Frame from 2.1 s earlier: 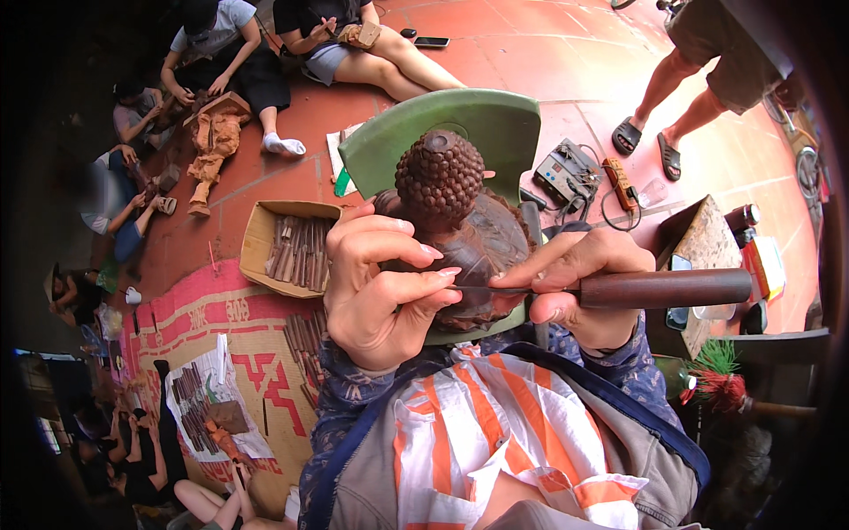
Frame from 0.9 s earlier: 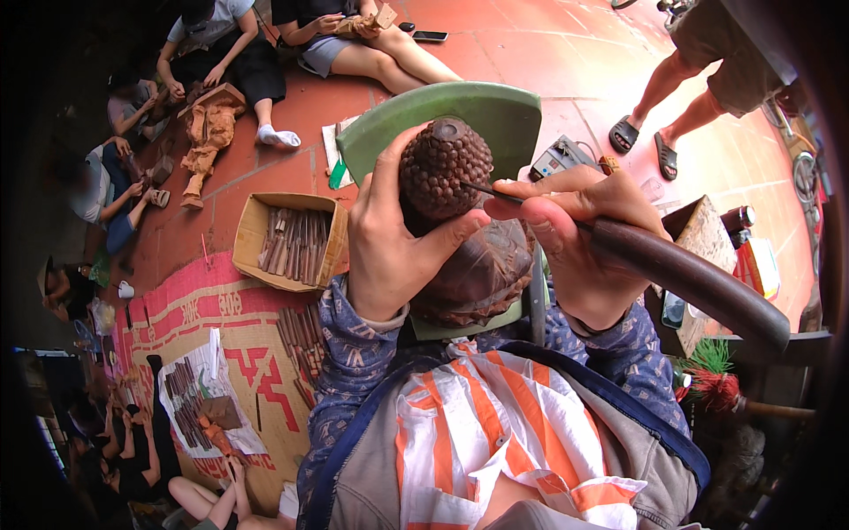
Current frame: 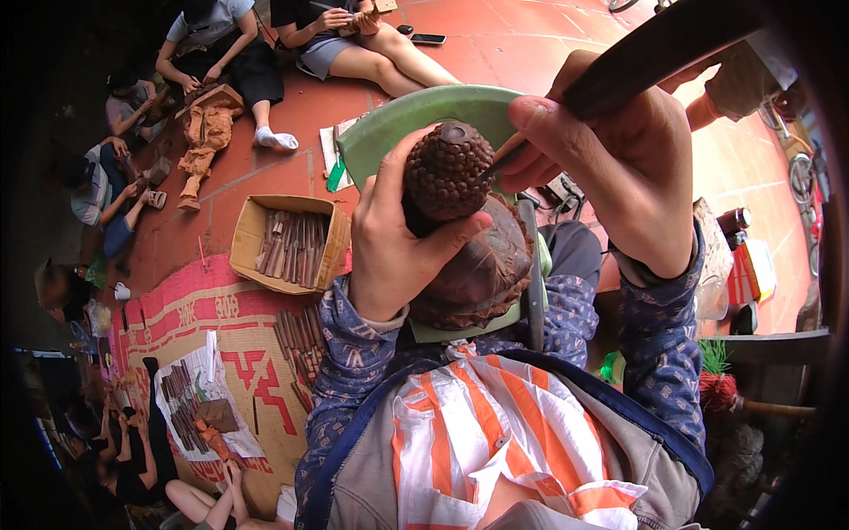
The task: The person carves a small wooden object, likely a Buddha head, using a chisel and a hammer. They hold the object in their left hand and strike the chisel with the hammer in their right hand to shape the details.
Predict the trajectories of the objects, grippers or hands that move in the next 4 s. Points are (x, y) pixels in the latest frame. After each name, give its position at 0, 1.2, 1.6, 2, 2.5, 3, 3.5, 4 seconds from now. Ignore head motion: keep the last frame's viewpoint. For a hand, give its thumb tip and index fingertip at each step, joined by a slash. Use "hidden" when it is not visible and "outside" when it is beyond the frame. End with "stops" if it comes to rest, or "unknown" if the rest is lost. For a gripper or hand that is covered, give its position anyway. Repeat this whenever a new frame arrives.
wood-handled chisel: (610, 79) (651, 131) (631, 252) (635, 227) (633, 242) (598, 287) (600, 304) (604, 310)
left hand: (493, 219)/(427, 139) (489, 222)/(427, 139) (483, 279)/(397, 194) (481, 231)/(393, 133) (485, 302)/(431, 226) (463, 259)/(423, 230) (507, 258)/(406, 102) (505, 233)/(424, 120)
right hand: (528, 108)/(528, 126) (634, 117)/(609, 126) (555, 247)/(567, 233) (525, 216)/(557, 206) (535, 260)/(559, 248) (568, 324)/(548, 284) (553, 306)/(555, 283) (540, 285)/(553, 271)

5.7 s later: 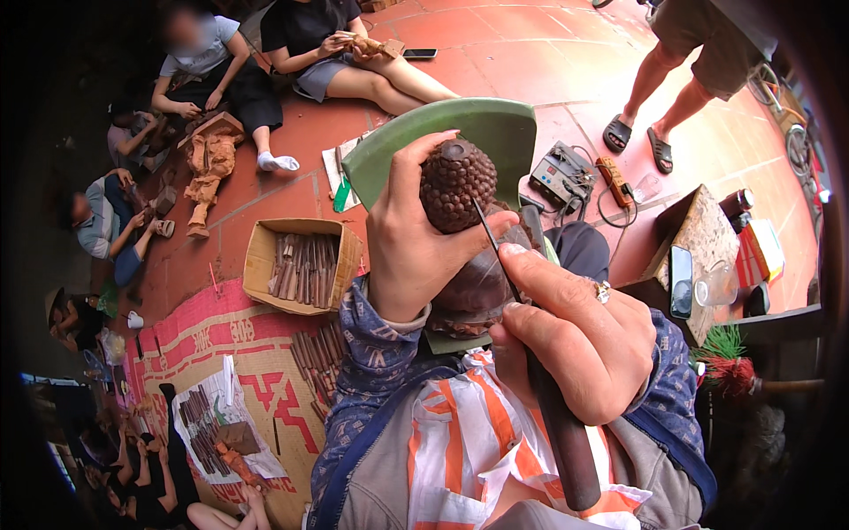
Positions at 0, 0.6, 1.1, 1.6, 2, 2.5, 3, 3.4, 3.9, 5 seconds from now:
wood-handled chisel: (541, 371) (593, 314) (594, 328) (541, 363) (600, 287) (611, 301) (614, 259) (611, 269) (623, 263) (628, 259)
left hand: (508, 219)/(445, 134) (508, 213)/(443, 134) (497, 215)/(439, 139) (505, 216)/(443, 137) (498, 208)/(442, 137) (493, 208)/(439, 136) (495, 206)/(440, 136) (489, 207)/(436, 138) (495, 207)/(444, 135) (494, 212)/(443, 136)
right hand: (508, 309)/(531, 304) (550, 308)/(568, 290) (543, 312)/(572, 290) (508, 308)/(531, 304) (558, 282)/(579, 258) (566, 298)/(592, 267) (585, 285)/(597, 253) (580, 279)/(595, 244) (576, 272)/(595, 234) (577, 279)/(597, 238)

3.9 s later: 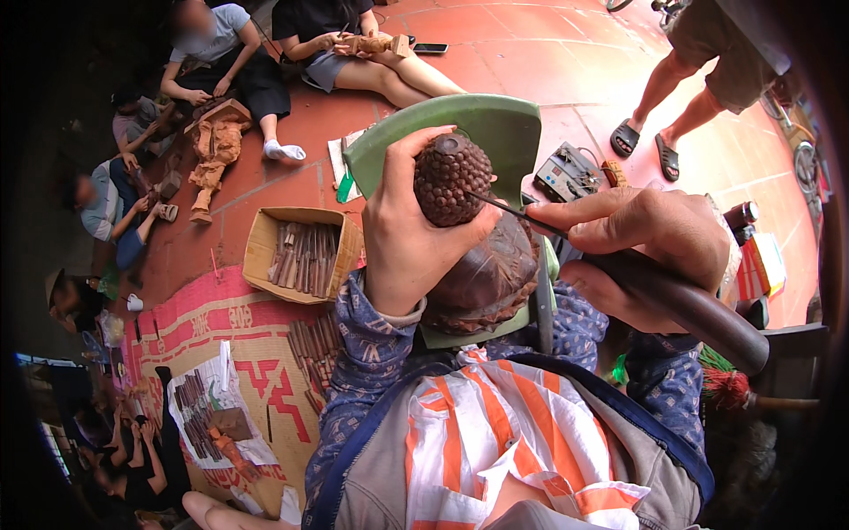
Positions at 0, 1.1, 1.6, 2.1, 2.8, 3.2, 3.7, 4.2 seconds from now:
wood-handled chisel: (617, 266) (623, 263) (584, 291) (578, 295) (535, 350) (577, 332) (601, 275) (607, 232)
left hand: (493, 204)/(444, 129) (491, 209)/(443, 131) (514, 254)/(439, 130) (509, 244)/(440, 133) (502, 238)/(432, 135) (512, 253)/(432, 135) (517, 236)/(434, 136) (515, 215)/(431, 142)
right hand: (569, 273)/(589, 235) (570, 280)/(592, 239) (547, 318)/(551, 303) (564, 344)/(535, 285) (500, 315)/(511, 301) (538, 326)/(545, 301) (571, 294)/(568, 276) (577, 250)/(577, 242)

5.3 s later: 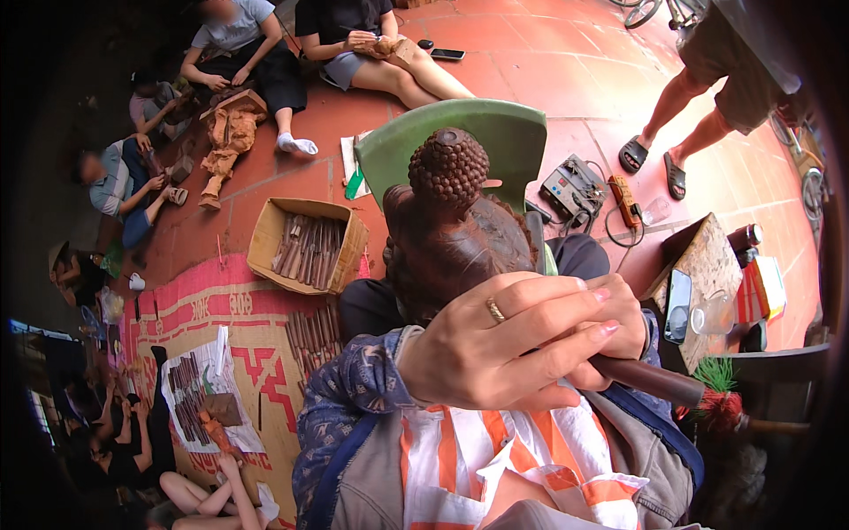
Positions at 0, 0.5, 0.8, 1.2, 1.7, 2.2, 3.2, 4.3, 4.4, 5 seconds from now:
wood-handled chisel: (604, 363) (615, 339) (612, 353) (595, 284) (592, 241) (599, 243) (587, 265) (585, 261) stops
dark flat wooden mallet: (536, 242) (536, 242) (536, 242) (602, 242) (680, 243) (729, 295) (721, 304) (703, 327) (703, 327) (683, 336)
left hand: (571, 391)/(589, 327) (629, 375)/(645, 314) (621, 368)/(649, 343) (620, 316)/(643, 294) (642, 295)/(644, 245) (649, 290)/(636, 244) (639, 301)/(658, 264) (619, 318)/(633, 276) (618, 318)/(634, 277) (625, 312)/(640, 267)
right hand: (563, 356)/(561, 337) (564, 319)/(574, 316) (555, 276)/(562, 273) (597, 280)/(603, 274) (620, 275)/(628, 268) (662, 267)/(672, 267) (652, 280)/(675, 266) (632, 298)/(649, 279) (632, 299)/(649, 279) (622, 293)/(633, 287)

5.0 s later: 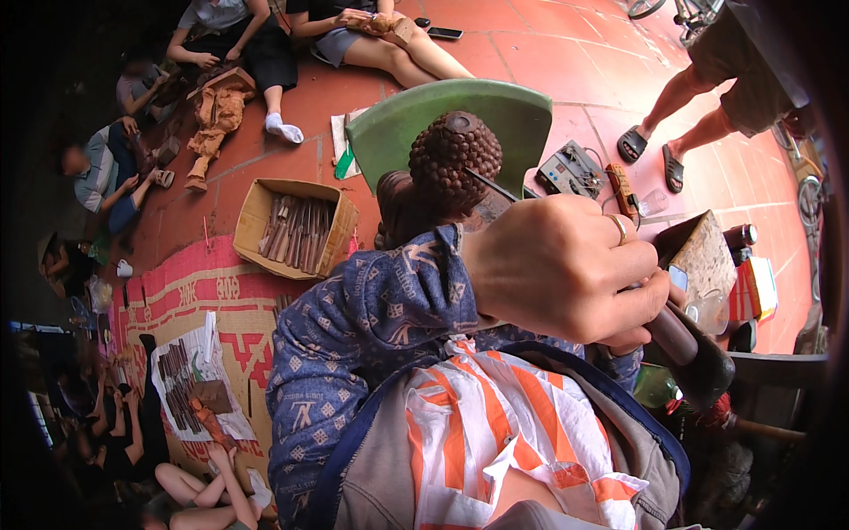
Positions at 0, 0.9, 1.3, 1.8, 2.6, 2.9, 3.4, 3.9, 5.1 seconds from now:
wood-handled chisel: (590, 265) (596, 278) (627, 250) (624, 234) (593, 265) (593, 311) (599, 336) (556, 349) (596, 309)
dark flat wooden mallet: (687, 347) (702, 344) (737, 330) (732, 321) (739, 337) (731, 327) (750, 368) (698, 464) (715, 347)
left hand: (635, 323)/(654, 278) (646, 326)/(638, 270) (693, 318)/(671, 265) (704, 299)/(674, 242) (639, 337)/(639, 296) (615, 399)/(626, 343) (614, 460)/(611, 358) (551, 445)/(557, 369) (635, 388)/(645, 323)
right hand: (623, 292)/(635, 286) (644, 279)/(656, 271) (656, 273)/(670, 265) (672, 260)/(687, 254) (697, 263)/(710, 274) (689, 266)/(701, 273) (722, 291)/(733, 298) (755, 361)/(762, 391) (674, 277)/(690, 284)

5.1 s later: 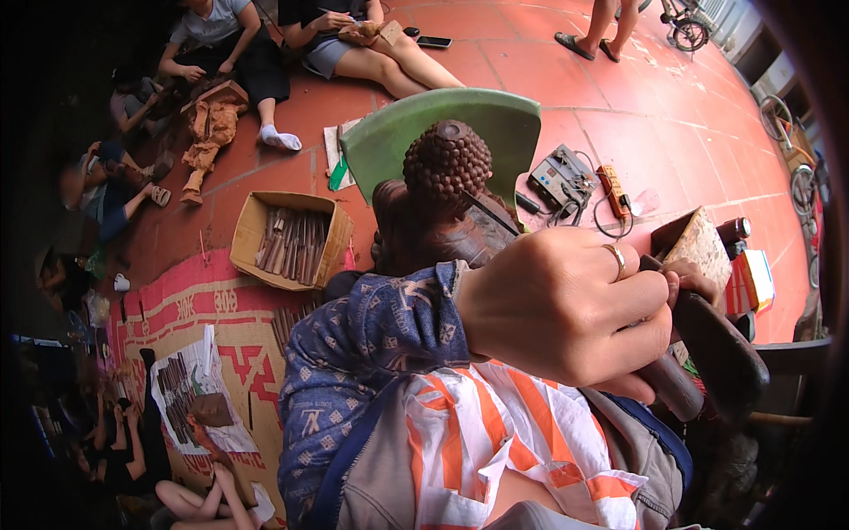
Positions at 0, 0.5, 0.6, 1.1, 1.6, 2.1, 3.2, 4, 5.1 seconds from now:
wood-handled chisel: (590, 302) (583, 300) (583, 300) (592, 290) (564, 305) (584, 300) (579, 243) (557, 219) (575, 221)
dark flat wooden mallet: (710, 338) (709, 344) (709, 348) (705, 346) (708, 355) (693, 351) (693, 309) (668, 272) (682, 262)
left hand: (632, 377)/(638, 313) (624, 384)/(602, 323) (624, 376)/(609, 318) (636, 371)/(622, 306) (606, 368)/(617, 335) (626, 366)/(631, 319) (626, 300)/(618, 259) (611, 264)/(597, 229) (635, 272)/(622, 230)
right hand: (666, 273)/(682, 279) (665, 276)/(682, 283) (668, 281)/(685, 286) (661, 276)/(676, 284) (678, 279)/(694, 290) (662, 284)/(677, 293) (630, 266)/(642, 269) (605, 260)/(614, 250) (610, 261)/(620, 241)

